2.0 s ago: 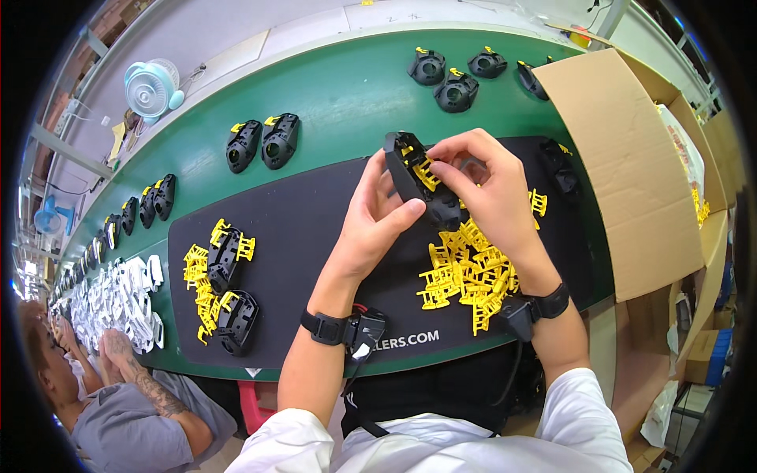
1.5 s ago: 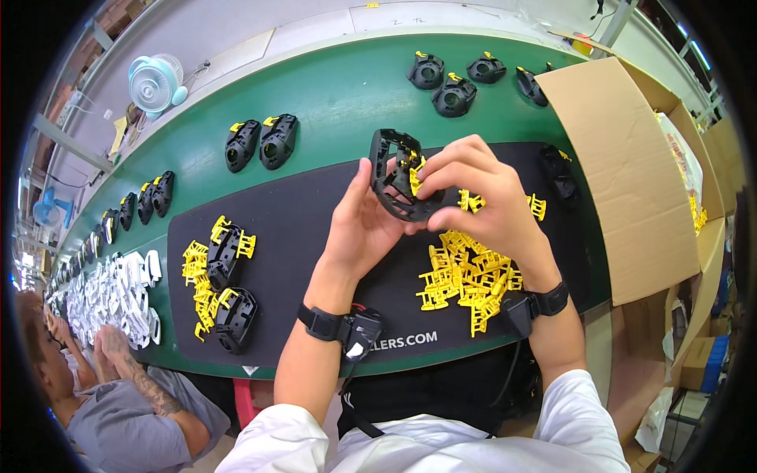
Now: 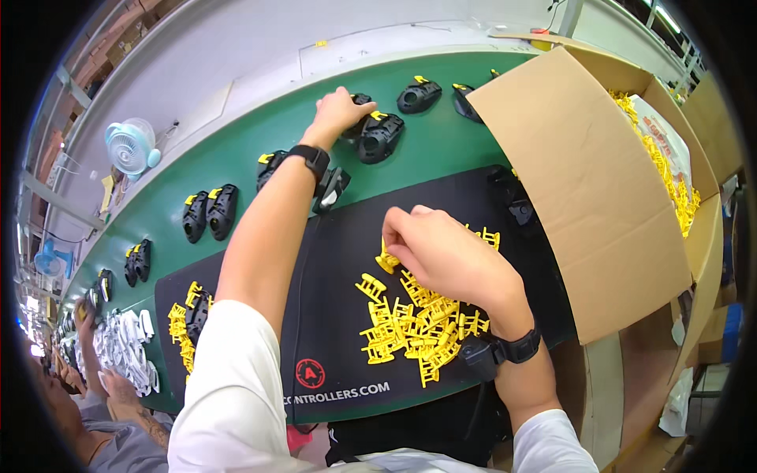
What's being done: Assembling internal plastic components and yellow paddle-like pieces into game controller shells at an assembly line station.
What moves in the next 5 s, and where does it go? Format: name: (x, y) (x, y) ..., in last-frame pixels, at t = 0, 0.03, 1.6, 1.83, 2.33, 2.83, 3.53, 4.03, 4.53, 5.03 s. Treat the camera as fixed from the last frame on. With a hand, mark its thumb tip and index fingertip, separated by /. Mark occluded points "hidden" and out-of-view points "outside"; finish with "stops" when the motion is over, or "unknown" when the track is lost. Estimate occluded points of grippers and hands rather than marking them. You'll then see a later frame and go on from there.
black controller shell: (358, 112) (361, 113) (314, 272) (300, 268) (305, 273) (295, 283) (278, 289) (269, 300) (271, 185) (243, 199)
black controller shell: (380, 137) (380, 137) (380, 137) (380, 137) (380, 137) (380, 137) (380, 137) (380, 137) (380, 137) (330, 148)
yellow plastic paddle piece: (387, 258) (389, 259) (377, 256) (366, 245) (348, 241) (351, 250) (335, 262) (320, 264) hidden hidden
yellow plastic paddle piece: hidden hidden hidden hidden hidden hidden hidden hidden (377, 281) (361, 219)
left hand: (374, 106)/(344, 100) (377, 108)/(346, 99) (352, 283)/(314, 210) (338, 276)/(299, 210) (354, 283)/(310, 210) (318, 271)/(325, 207) (292, 245)/(341, 226) (275, 234)/(323, 220) (293, 181)/(265, 151) (345, 155)/(313, 113)
right hand: (398, 248)/(400, 240) (398, 245)/(400, 237) (365, 227)/(366, 218) (377, 236)/(368, 225) (364, 234)/(354, 219) (362, 235)/(354, 221) (347, 308)/(340, 278) (334, 299)/(328, 273) (380, 275)/(377, 258) (362, 229)/(377, 212)

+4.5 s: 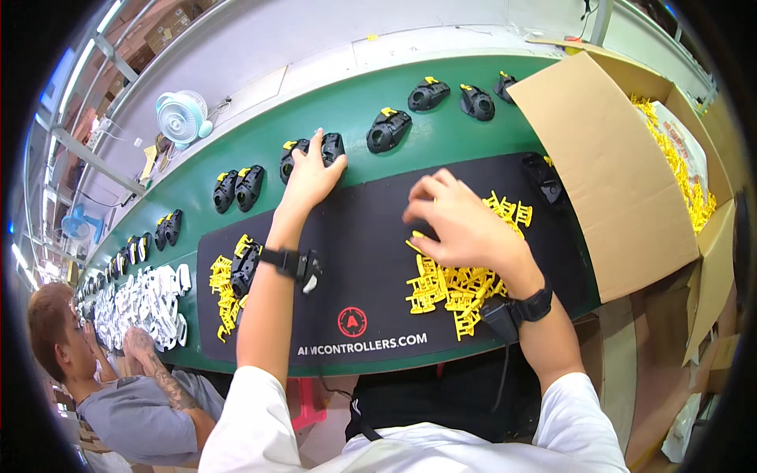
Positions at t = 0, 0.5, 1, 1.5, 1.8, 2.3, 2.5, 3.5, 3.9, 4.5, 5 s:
black controller shell: (332, 149) (307, 157) stops
black controller shell: (388, 130) (384, 124) (384, 201) (377, 195) (378, 195) (381, 199) (384, 200) (379, 211) (360, 209) (342, 145) (316, 154)
black controller shell: (428, 95) (428, 95) (428, 95) (428, 95) (428, 95) (428, 95) (428, 95) (428, 95) (428, 95) (428, 95) (390, 97)
yellow plastic paddle piece: (416, 242) (409, 182) (383, 191) (396, 204) (406, 181) (404, 188) (404, 192) (399, 213) (386, 209) hidden hidden
yellow plastic paddle piece: hidden hidden hidden hidden hidden hidden hidden hidden hidden (437, 214) (423, 194)
left hand: (341, 156)/(316, 129) (388, 138)/(361, 100) (383, 225)/(383, 174) (387, 227)/(373, 171) (383, 222)/(370, 171) (392, 227)/(373, 171) (396, 231)/(374, 170) (369, 211)/(388, 178) (344, 201)/(390, 184) (352, 162)/(327, 129) (383, 111)/(367, 79)
right hand: (420, 237)/(418, 222) (408, 192)/(422, 180) (407, 197)/(418, 190) (409, 205)/(406, 194) (411, 191)/(421, 182) (413, 192)/(414, 182) (414, 192)/(416, 182) (401, 210)/(408, 196) (394, 245)/(393, 214) (445, 207)/(443, 188) (434, 192)/(429, 184)

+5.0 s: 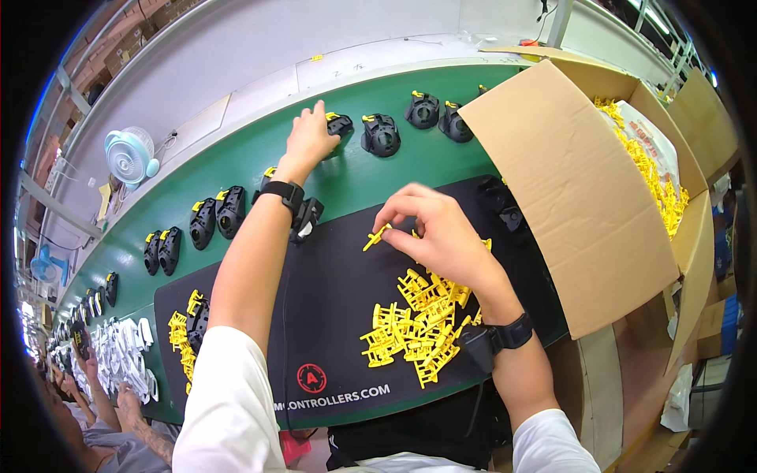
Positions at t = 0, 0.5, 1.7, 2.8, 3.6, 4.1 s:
black controller shell: (338, 127) (279, 273) (298, 276) (310, 241) (258, 200) (258, 200)
black controller shell: (380, 135) (380, 135) (380, 135) (380, 135) (351, 133) (353, 246)
yellow plastic paddle piece: (377, 236) (372, 233) (362, 240) (337, 231) hidden hidden
yellow plastic paddle piece: hidden hidden hidden hidden (413, 178) (358, 235)
left hand: (336, 138)/(318, 104) (316, 247)/(326, 205) (349, 272)/(345, 219) (298, 212)/(328, 204) (360, 142)/(314, 111) (370, 278)/(320, 204)
right hand: (388, 233)/(383, 225) (382, 241)/(384, 228) (371, 232)/(367, 220) (353, 257)/(358, 226) (418, 176)/(416, 172) (369, 231)/(370, 220)

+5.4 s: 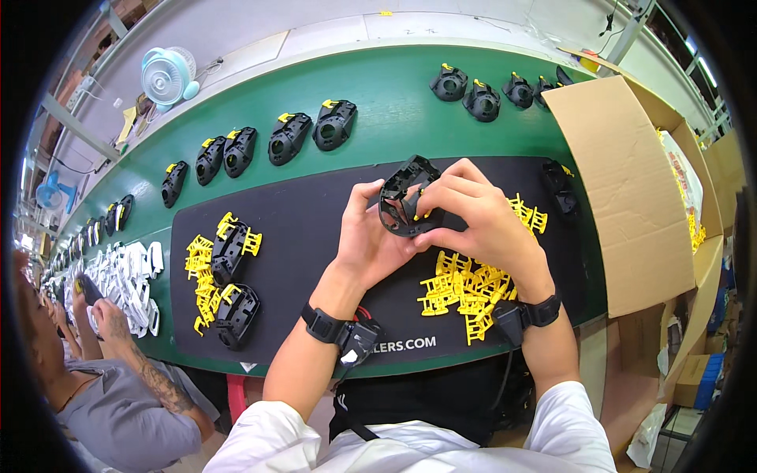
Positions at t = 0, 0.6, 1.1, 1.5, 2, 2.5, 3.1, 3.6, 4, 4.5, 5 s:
black controller shell: (409, 196) (371, 112) (344, 117) stops
black controller shell: (448, 83) (448, 83) (452, 80) (424, 111) (409, 204) (422, 198) (421, 202) (408, 207) (407, 218) (365, 125) (327, 123)
black controller shell: (481, 102) (481, 102) (481, 102) (481, 102) (481, 102) (481, 102) (481, 102) (481, 102) (481, 102) (481, 102) (445, 98)
yellow plastic paddle piece: hidden hidden hidden (472, 235) (470, 217) (429, 187) (426, 190) (423, 204) (420, 219) hidden hidden
yellow plastic paddle piece: hidden hidden hidden hidden hidden hidden hidden hidden hidden (428, 251) (439, 173)
left hand: (370, 178)/(421, 185) (382, 126)/(350, 87) (445, 94)/(426, 61) (390, 109)/(407, 101) (385, 193)/(406, 176) (431, 217)/(408, 163) (422, 210)/(412, 169) (363, 171)/(420, 168) (368, 177)/(426, 201) (376, 125)/(338, 96) (443, 100)/(404, 77)
right hand: (421, 242)/(426, 210) (462, 234)/(459, 220) (463, 245)/(460, 235) (478, 245)/(464, 231) (472, 211)/(469, 202) (441, 185)/(439, 174) (439, 180)/(440, 170) (425, 219)/(431, 201) (425, 245)/(424, 217) (432, 257)/(429, 232) (439, 190)/(453, 183)

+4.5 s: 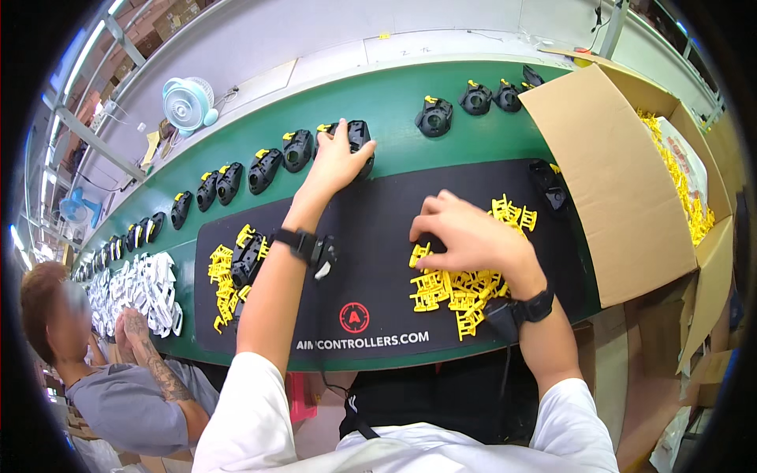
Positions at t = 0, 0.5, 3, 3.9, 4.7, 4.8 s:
black controller shell: (358, 144) (315, 149) stops
black controller shell: (434, 117) (429, 115) (365, 157) (350, 139) stops
black controller shell: (475, 99) (475, 99) (475, 99) (437, 99) (404, 197) (403, 196)
yellow plastic paddle piece: (420, 254) (423, 182) hidden hidden hidden hidden
yellow plastic paddle piece: hidden hidden hidden (461, 151) (412, 195) (412, 195)
left hand: (372, 143)/(339, 120) (436, 115)/(400, 97) (375, 151)/(350, 131) (446, 100)/(423, 82) (425, 233)/(384, 161) (422, 231)/(382, 161)
right hand: (423, 259)/(421, 236) (424, 197)/(437, 190) (423, 287)/(420, 262) (465, 151)/(466, 134) (423, 193)/(421, 180) (424, 192)/(422, 179)

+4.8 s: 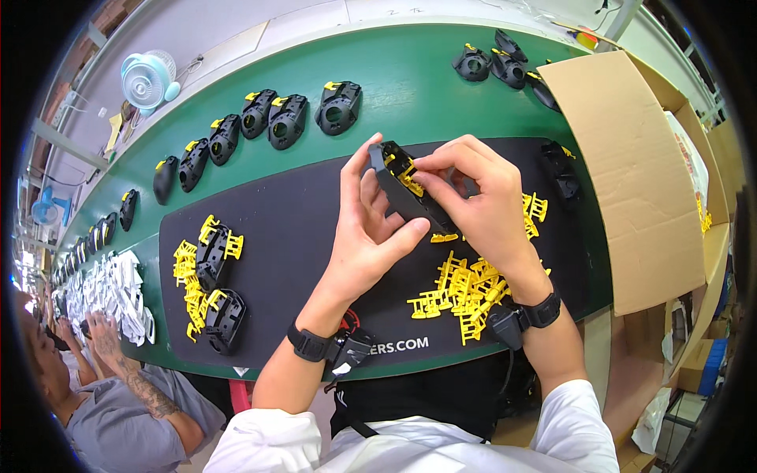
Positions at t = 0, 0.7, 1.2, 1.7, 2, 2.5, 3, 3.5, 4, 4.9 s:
black controller shell: (409, 189) (386, 193) (385, 201) (367, 123) (374, 102) (350, 103) stops
black controller shell: (472, 64) (472, 64) (472, 64) (472, 64) (472, 64) (465, 51) (440, 171) (424, 168) (406, 193) (381, 208)
yellow plastic paddle piece: (410, 179) (405, 190) (404, 211) hidden hidden hidden hidden hidden hidden hidden
yellow plastic paddle piece: (444, 236) (444, 236) (444, 236) (444, 236) (435, 221) (434, 218) (429, 169) (427, 169) (417, 184) (411, 209)
left hand: (424, 224)/(372, 135) (341, 181)/(397, 158) (353, 172)/(415, 180) (378, 116)/(350, 97) (384, 106)/(361, 86) (441, 72)/(441, 35) (410, 198)/(385, 123) (433, 197)/(393, 126) (384, 177)/(403, 139) (367, 159)/(414, 189)
right hand: (425, 175)/(424, 158) (406, 198)/(410, 183) (404, 235)/(411, 208) (442, 229)/(431, 210) (432, 221)/(426, 204) (433, 221)/(422, 206) (429, 164)/(430, 151) (436, 161)/(439, 155) (423, 177)/(424, 172) (415, 226)/(423, 198)

